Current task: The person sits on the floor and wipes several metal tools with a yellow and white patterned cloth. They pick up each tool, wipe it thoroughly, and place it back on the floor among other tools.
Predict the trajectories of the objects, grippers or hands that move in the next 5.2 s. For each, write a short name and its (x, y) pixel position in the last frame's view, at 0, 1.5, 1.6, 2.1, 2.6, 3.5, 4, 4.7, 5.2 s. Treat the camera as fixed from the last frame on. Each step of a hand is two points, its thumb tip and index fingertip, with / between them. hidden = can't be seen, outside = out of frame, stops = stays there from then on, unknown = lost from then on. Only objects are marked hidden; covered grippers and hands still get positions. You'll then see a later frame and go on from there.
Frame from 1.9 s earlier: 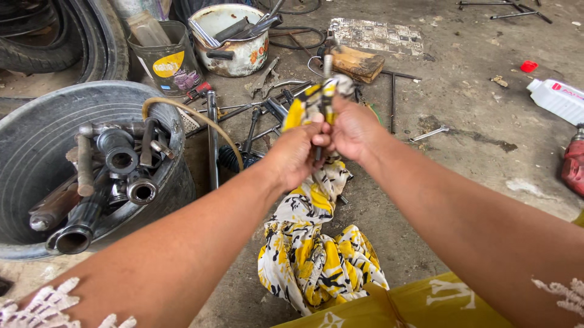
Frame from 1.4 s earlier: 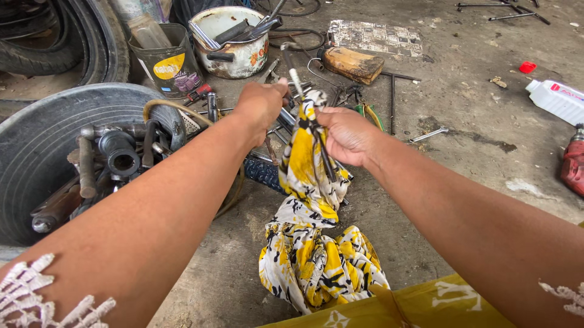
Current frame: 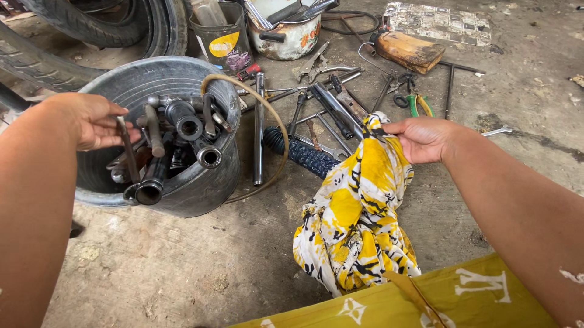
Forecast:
yellow and white patterned cloth: (356, 214) (353, 196) (353, 197) (353, 198) (359, 208) (366, 220) (367, 206) (365, 199) (369, 203)
short black socket tool: (297, 111) (301, 89) (300, 90) (268, 91) (280, 97) stops
rusty flat metal tool: (313, 134) (313, 134) (313, 134) (313, 134) hidden hidden hidden (359, 114) hidden
left hand: (124, 109)/(128, 119) (290, 120)/(280, 115) (288, 119)/(278, 114) (250, 112)/(244, 111) (294, 114)/(271, 108) (345, 165)/(341, 162) (333, 147)/(333, 149) (372, 100)/(369, 111) (381, 132)/(370, 130)
right hand: (379, 129)/(369, 135) (384, 142)/(378, 154) (383, 144)/(378, 155) (384, 146)/(379, 156) (380, 130)/(384, 140) (332, 138)/(336, 130) (344, 119)/(338, 120) (387, 98)/(373, 98) (407, 97)/(397, 98)

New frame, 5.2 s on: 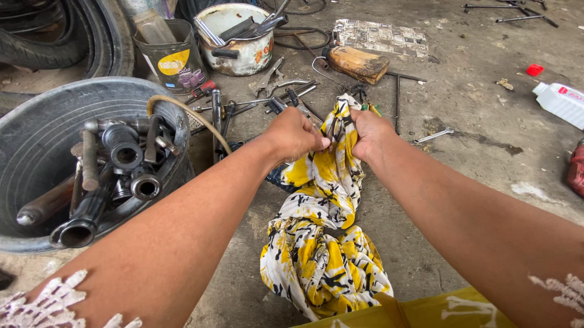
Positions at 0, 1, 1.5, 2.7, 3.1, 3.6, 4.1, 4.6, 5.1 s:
yellow and white patterned cloth: (324, 214) (320, 216) (322, 217) (315, 217) (324, 220) (328, 221) (332, 225) (332, 226) (332, 231)
rusty flat metal tool: hidden hidden hidden (251, 94) (107, 91) hidden hidden hidden hidden
left hand: (327, 145)/(317, 143) (315, 150)/(311, 151) (319, 148)/(315, 152) (230, 73)/(230, 69) (97, 76)/(97, 83) (136, 95)/(119, 93) (276, 62)/(257, 38) (325, 177)/(334, 197) (287, 172)/(283, 177)
right hand: (350, 109)/(342, 110) (333, 109)/(331, 114) (348, 111)/(337, 107) (299, 118)/(287, 124) (343, 125)/(334, 129) (351, 131)/(345, 136) (365, 147)/(377, 147) (319, 122)/(320, 127) (303, 155)/(301, 142)

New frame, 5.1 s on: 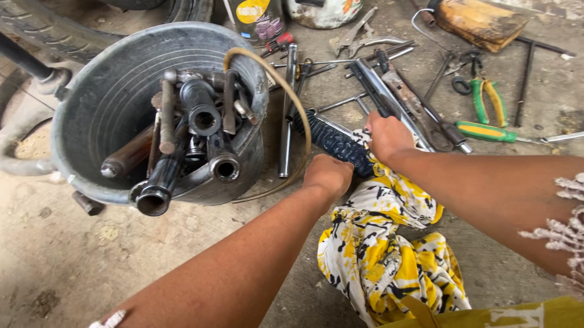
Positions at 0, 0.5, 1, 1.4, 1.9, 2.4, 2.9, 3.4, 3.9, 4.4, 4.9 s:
yellow and white patterned cloth: (388, 237) (392, 227) (386, 228) (388, 226) (388, 224) (387, 229) (389, 217) (392, 217) (394, 225) (392, 224) (388, 222)
large silver combination wrench: (339, 128) (340, 126) (388, 104) (462, 70) (464, 64) (448, 90) (455, 115) (469, 104) (427, 104) (459, 87) (419, 26)
left hand: (350, 165)/(345, 169) (351, 168)/(344, 171) (359, 149)/(353, 154) (390, 104)/(389, 120) (415, 117)/(400, 126) (411, 121)/(399, 134) (427, 148)/(415, 161) (433, 144)/(428, 154) (370, 122)/(359, 127) (415, 130)/(404, 145) (362, 57)/(331, 60)
right hand: (371, 143)/(372, 128) (367, 144)/(370, 127) (384, 132)/(376, 129) (421, 107)/(407, 98) (445, 80)/(430, 88) (460, 78)/(440, 81) (525, 40)/(507, 44) (537, 24)/(515, 20) (537, 57)/(519, 48) (529, 32)/(511, 25) (425, 74)/(412, 65)

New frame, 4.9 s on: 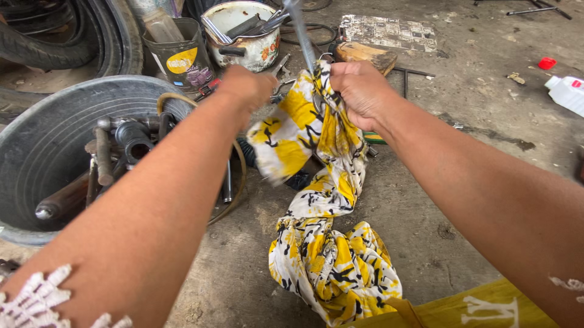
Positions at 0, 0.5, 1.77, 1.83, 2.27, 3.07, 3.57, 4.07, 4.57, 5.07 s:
yellow and white patterned cloth: (324, 205) (316, 209) (325, 207) (328, 206) (332, 217) (341, 229) (346, 235) (344, 231) (337, 232) (334, 212)
large silver combination wrench: (308, 50) (251, 66) (121, 73) (110, 87) (148, 128) (160, 119) stops
steel T-handle socket wrench: (306, 155) (306, 155) (306, 155) (306, 155) (306, 155) (306, 155) (306, 155) (293, 122) (287, 114) (334, 97)
left hand: (276, 78)/(255, 84) (250, 55)/(248, 59) (117, 58)/(122, 65) (109, 70)/(112, 75) (137, 112)/(127, 112) (275, 67)/(308, 103) (295, 141)/(304, 158) (305, 146)/(311, 159) (312, 148)/(315, 159) (324, 134)/(312, 144)
right hand: (323, 84)/(312, 79) (289, 102)/(278, 103) (324, 91)/(315, 96) (335, 90)/(328, 94) (385, 119)/(371, 126) (335, 146)/(343, 161) (341, 170)/(343, 170) (334, 157)/(344, 159) (326, 141)/(332, 154) (336, 105)/(324, 109)

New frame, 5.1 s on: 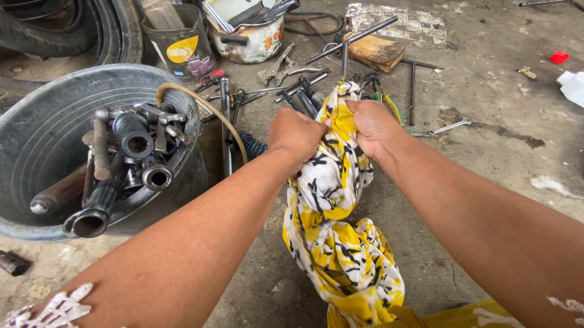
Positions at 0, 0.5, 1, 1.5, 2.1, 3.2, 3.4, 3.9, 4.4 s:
yellow and white patterned cloth: (338, 210) (336, 202) (317, 228) (322, 215) (325, 222) (334, 215) (336, 215) (343, 202) (343, 210)
steel T-handle socket wrench: (343, 96) (328, 60) (254, 72) (280, 84) (349, 79) (343, 108) (348, 105) (378, 121) (362, 124)
left hand: (330, 130)/(317, 139) (302, 56)/(312, 76) (247, 40)/(255, 51) (275, 59)/(281, 68) (331, 108)/(323, 120) (345, 164)/(346, 176) (355, 165)/(342, 176) (363, 182)/(376, 189) (355, 197)/(338, 195)
right hand: (343, 99)/(331, 103) (337, 77)/(320, 96) (299, 142)/(287, 152) (330, 99)/(316, 105) (346, 98)/(337, 94) (352, 92)/(343, 92) (359, 78)/(350, 82) (402, 39)/(394, 35) (400, 41)/(392, 41)

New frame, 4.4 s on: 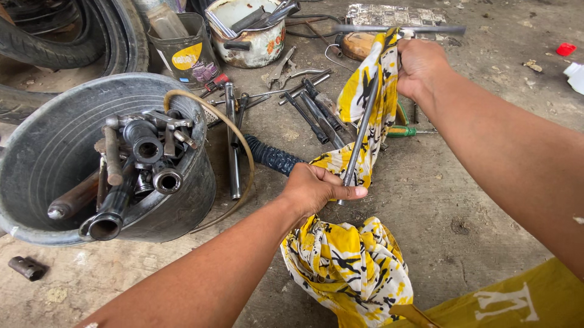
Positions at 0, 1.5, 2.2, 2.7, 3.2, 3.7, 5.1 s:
yellow and white patterned cloth: (349, 210) (344, 208) (344, 208) (337, 224) (344, 212) (334, 218) (337, 217)
steel T-handle socket wrench: (364, 123) (364, 134) (351, 114) (331, 103) (357, 148) (333, 182) (305, 190)
left hand: (359, 195)/(343, 194) (362, 202)/(369, 209) (349, 178)/(359, 186) (334, 150)/(343, 159) (343, 193)/(361, 206) (334, 142)/(342, 160) (318, 143)/(327, 161)
right hand: (399, 40)/(391, 41) (380, 51)/(371, 51) (363, 57)/(352, 59) (342, 104)/(332, 107) (378, 66)/(372, 67) (327, 96)/(328, 98) (377, 105)/(374, 111)

